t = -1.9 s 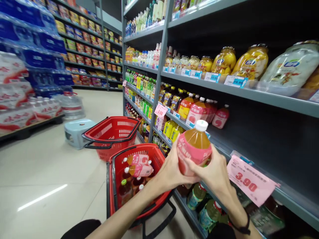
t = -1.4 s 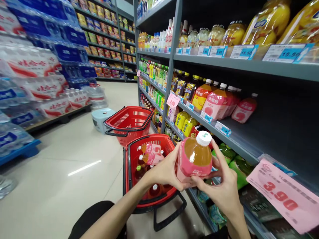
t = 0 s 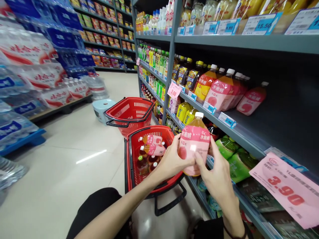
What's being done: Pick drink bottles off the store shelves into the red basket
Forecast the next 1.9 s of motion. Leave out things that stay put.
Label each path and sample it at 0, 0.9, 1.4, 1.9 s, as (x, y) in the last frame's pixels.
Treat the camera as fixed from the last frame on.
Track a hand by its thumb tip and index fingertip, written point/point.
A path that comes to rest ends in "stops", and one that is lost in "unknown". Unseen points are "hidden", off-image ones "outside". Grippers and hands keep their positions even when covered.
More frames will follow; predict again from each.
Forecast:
left hand: (198, 160)/(188, 135) (180, 153)/(192, 136) (182, 153)/(194, 138) (189, 152)/(189, 128)
right hand: (197, 153)/(207, 136) (179, 179)/(218, 140) (180, 179)/(217, 143) (185, 165)/(208, 135)

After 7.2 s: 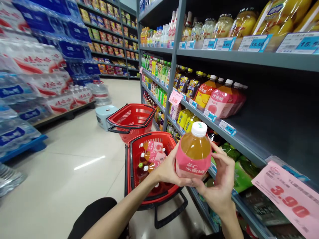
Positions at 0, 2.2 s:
pink-label peach drink bottle: (193, 156) (212, 166)

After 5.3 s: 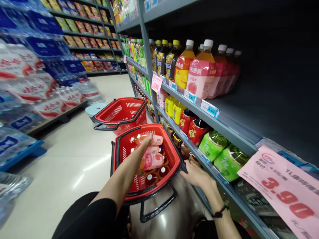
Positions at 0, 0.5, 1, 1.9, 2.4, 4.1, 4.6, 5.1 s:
pink-label peach drink bottle: (201, 75) (201, 75) (199, 75) (230, 75) (154, 154) (176, 180) (182, 183) (173, 175)
right hand: (182, 172)/(183, 165) (178, 164)/(176, 162) (197, 74)/(211, 73) (216, 88)/(262, 57) (142, 160)/(161, 147) unknown

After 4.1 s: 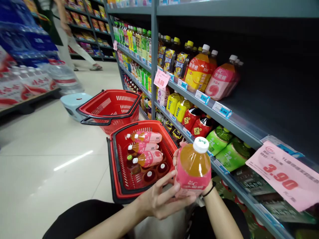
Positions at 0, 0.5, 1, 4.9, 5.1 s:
pink-label peach drink bottle: (193, 171) (194, 174) (190, 167) (146, 170) (146, 170)
left hand: (182, 190)/(193, 198) (183, 196)/(191, 204) (182, 189)/(191, 193) unknown

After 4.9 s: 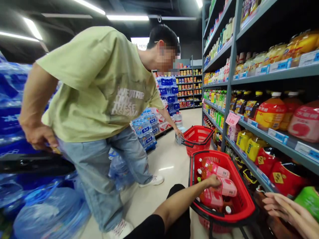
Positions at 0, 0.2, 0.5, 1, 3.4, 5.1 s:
right hand: (274, 196)/(266, 195) (270, 190)/(266, 191) (259, 179)/(259, 181) (244, 176)/(244, 179) unknown

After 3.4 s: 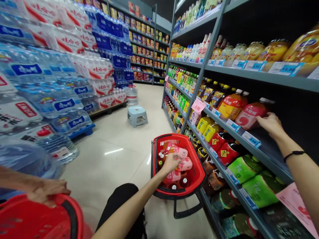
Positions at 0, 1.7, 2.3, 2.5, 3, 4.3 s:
pink-label peach drink bottle: hidden hidden (256, 118) (262, 120) (231, 140) (221, 171)
left hand: (180, 162)/(182, 159) (181, 160)/(182, 159) (183, 159)/(182, 158) (184, 158)/(183, 159) (214, 173)/(205, 142) (227, 183)/(219, 163)

